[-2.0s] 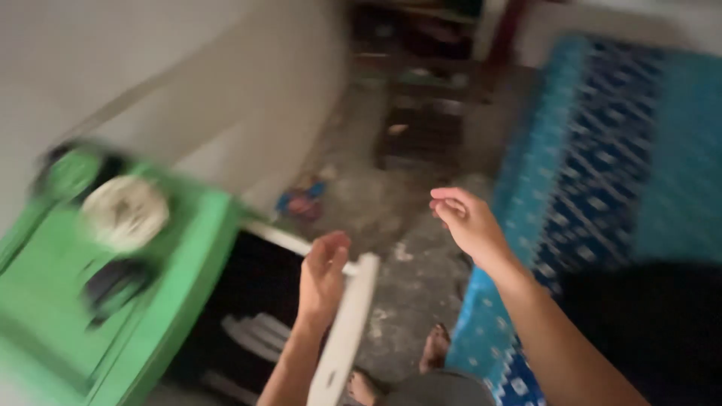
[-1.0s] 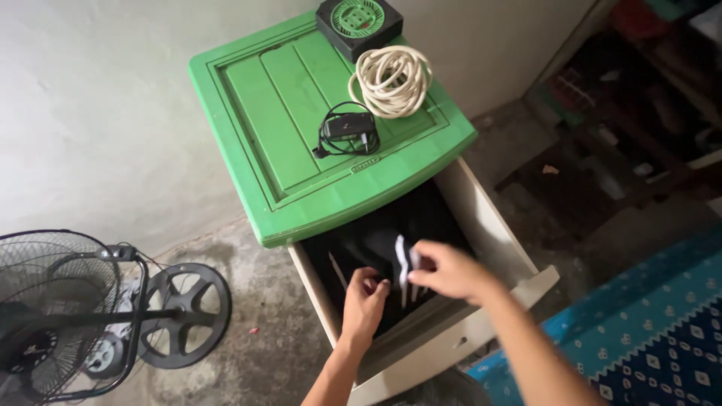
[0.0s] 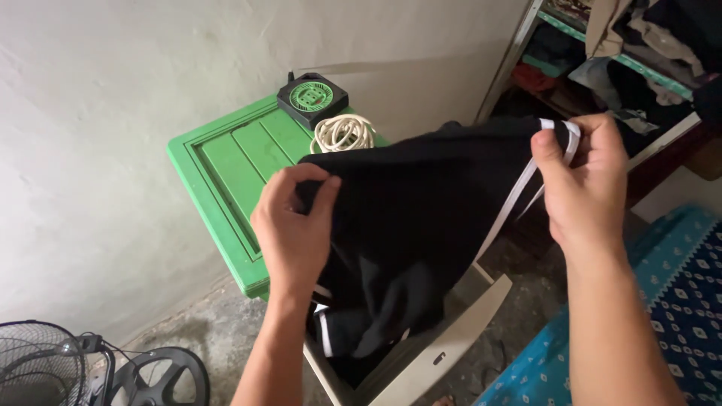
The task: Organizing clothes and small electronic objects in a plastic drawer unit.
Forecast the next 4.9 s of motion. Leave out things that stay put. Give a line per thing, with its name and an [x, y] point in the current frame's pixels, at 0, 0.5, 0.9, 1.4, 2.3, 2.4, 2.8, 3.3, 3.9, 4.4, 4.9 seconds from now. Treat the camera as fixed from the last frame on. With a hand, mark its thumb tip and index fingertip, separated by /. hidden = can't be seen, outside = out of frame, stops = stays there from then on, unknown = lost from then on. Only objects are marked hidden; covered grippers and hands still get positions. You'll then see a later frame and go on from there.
black garment with white stripes: [412, 226] [397, 233] [432, 198] [594, 258] outside outside outside stops
black trousers: hidden hidden hidden hidden hidden hidden hidden [512, 259] [512, 259] [362, 285] [381, 271]
left hand: [334, 179]/[318, 175] [375, 196]/[368, 153] [397, 295]/[360, 204] [532, 249]/[561, 249] outside outside outside [633, 286]/[624, 279] [321, 307]/[319, 295] [345, 310]/[346, 301] [363, 303]/[359, 293]
right hand: [539, 133]/[561, 131] [424, 249]/[444, 165] [460, 211]/[453, 188] [665, 316]/[638, 288] outside outside outside [678, 351]/[658, 336] [375, 291]/[377, 279] [373, 302]/[371, 292] [417, 260]/[408, 253]

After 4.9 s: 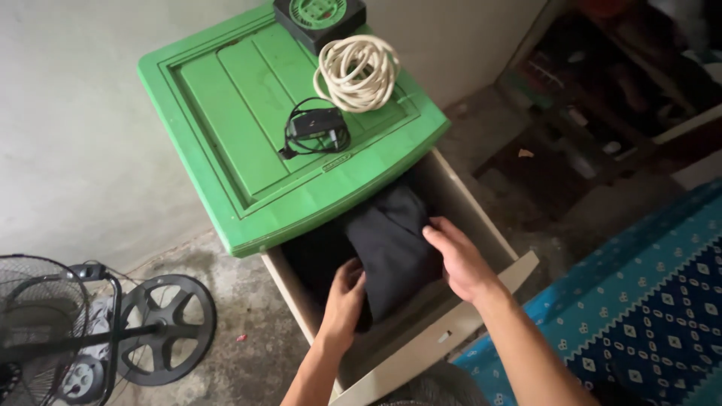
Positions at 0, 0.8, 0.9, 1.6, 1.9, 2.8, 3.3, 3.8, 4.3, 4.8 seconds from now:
black trousers: [389, 250] [507, 151] [543, 135] [677, 149] outside outside outside outside stops
left hand: [366, 273]/[362, 259] [411, 52]/[385, 27] [395, 27]/[364, 6] [663, 153]/[670, 26] [613, 203]/[606, 158] outside outside outside [597, 232]/[598, 203] [341, 246]/[333, 230]
right hand: [433, 232]/[422, 221] outside outside [691, 102]/[677, 71] outside outside outside outside [675, 276]/[666, 256] [420, 225]/[412, 215]

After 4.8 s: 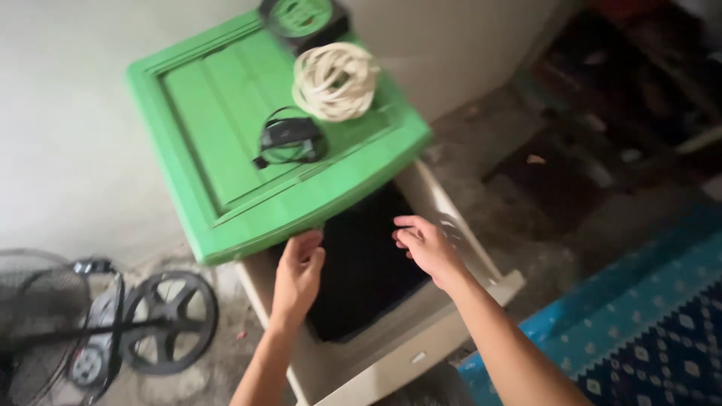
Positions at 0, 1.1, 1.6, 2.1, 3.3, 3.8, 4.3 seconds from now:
dark shorts with white drawstring: [355, 268] [346, 265] [351, 248] [362, 217] [676, 378] outside outside
left hand: [319, 250]/[313, 234] [329, 291]/[298, 270] [340, 273]/[336, 252] [298, 217]/[284, 193] outside outside outside
right hand: [402, 232]/[396, 221] [358, 273]/[363, 264] [389, 250]/[399, 207] [443, 190]/[468, 185] [618, 389]/[617, 352] outside outside

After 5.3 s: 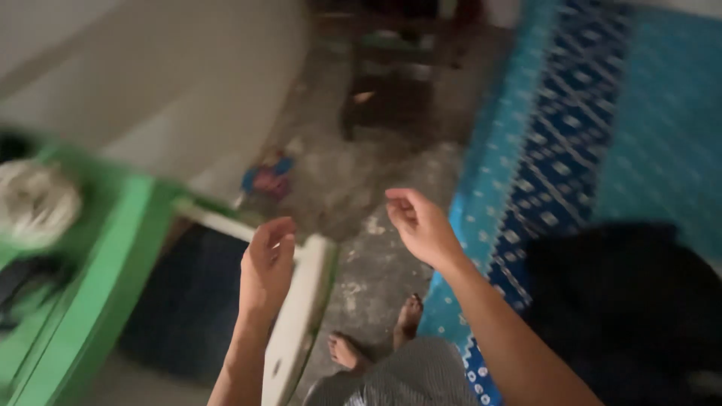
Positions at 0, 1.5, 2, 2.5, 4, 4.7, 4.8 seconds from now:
blue jeans: [186, 304] [201, 325] [148, 294] [22, 268] [143, 190] [566, 251] [578, 297]
left hand: [292, 238]/[289, 223] [146, 387]/[134, 376] [155, 327]/[80, 363] outside outside [638, 320]/[635, 193] [625, 345]/[616, 243]
right hand: [391, 208]/[390, 195] [205, 334]/[198, 316] outside outside [118, 7]/outside [704, 344]/[664, 286] outside/[700, 337]

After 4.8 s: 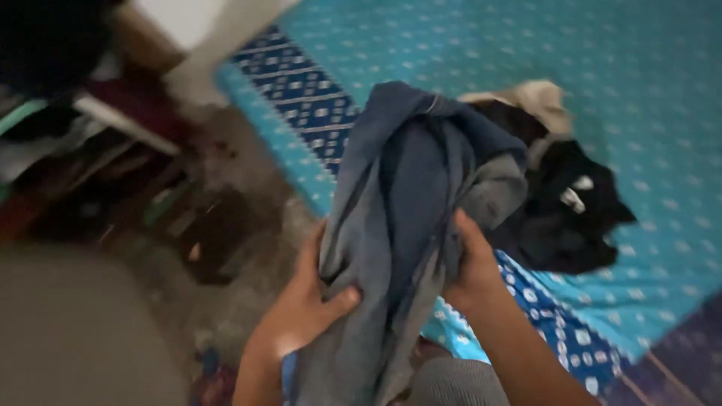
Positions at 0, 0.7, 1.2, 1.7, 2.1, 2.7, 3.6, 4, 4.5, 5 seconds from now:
blue jeans: [406, 220] [649, 229] [562, 220] [562, 220] hidden hidden hidden hidden hidden hidden
left hand: [358, 291]/[321, 223] [615, 188]/[603, 176] [535, 184]/[522, 160] [283, 248]/[267, 232] outside outside outside outside outside outside
right hand: [460, 212]/[424, 200] [716, 262]/outside [653, 225]/[690, 223] [367, 196]/[368, 166] [194, 386]/[161, 353] outside outside outside outside outside

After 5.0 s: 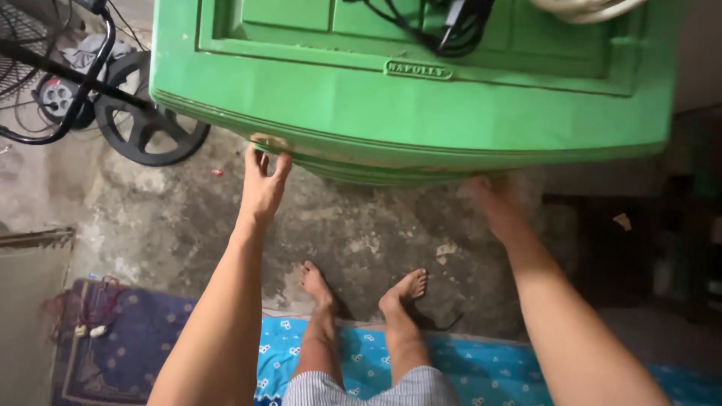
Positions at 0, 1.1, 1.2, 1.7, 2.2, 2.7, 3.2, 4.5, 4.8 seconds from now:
white plastic drawer with blue lining: hidden [379, 224] [379, 234] [379, 254] stops
round black dish with coins: hidden [377, 236] [377, 236] [377, 236] [377, 236] [377, 236] [377, 236] [334, 260] [259, 256]
left hand: [288, 155]/[263, 131] [284, 275]/[264, 277] [284, 295]/[264, 295] [285, 337]/[266, 336] [273, 331]/[261, 324] [315, 301]/[309, 283] [337, 265]/[329, 252] [296, 277]/[293, 247] [205, 281]/[205, 251]
right hand: [472, 181]/[479, 162] [465, 280]/[472, 285] [465, 297]/[472, 303] [460, 339]/[468, 346] [449, 334]/[461, 338] [391, 290]/[408, 271] [379, 262]/[388, 241] [342, 263]/[349, 246] [258, 263]/[265, 241]

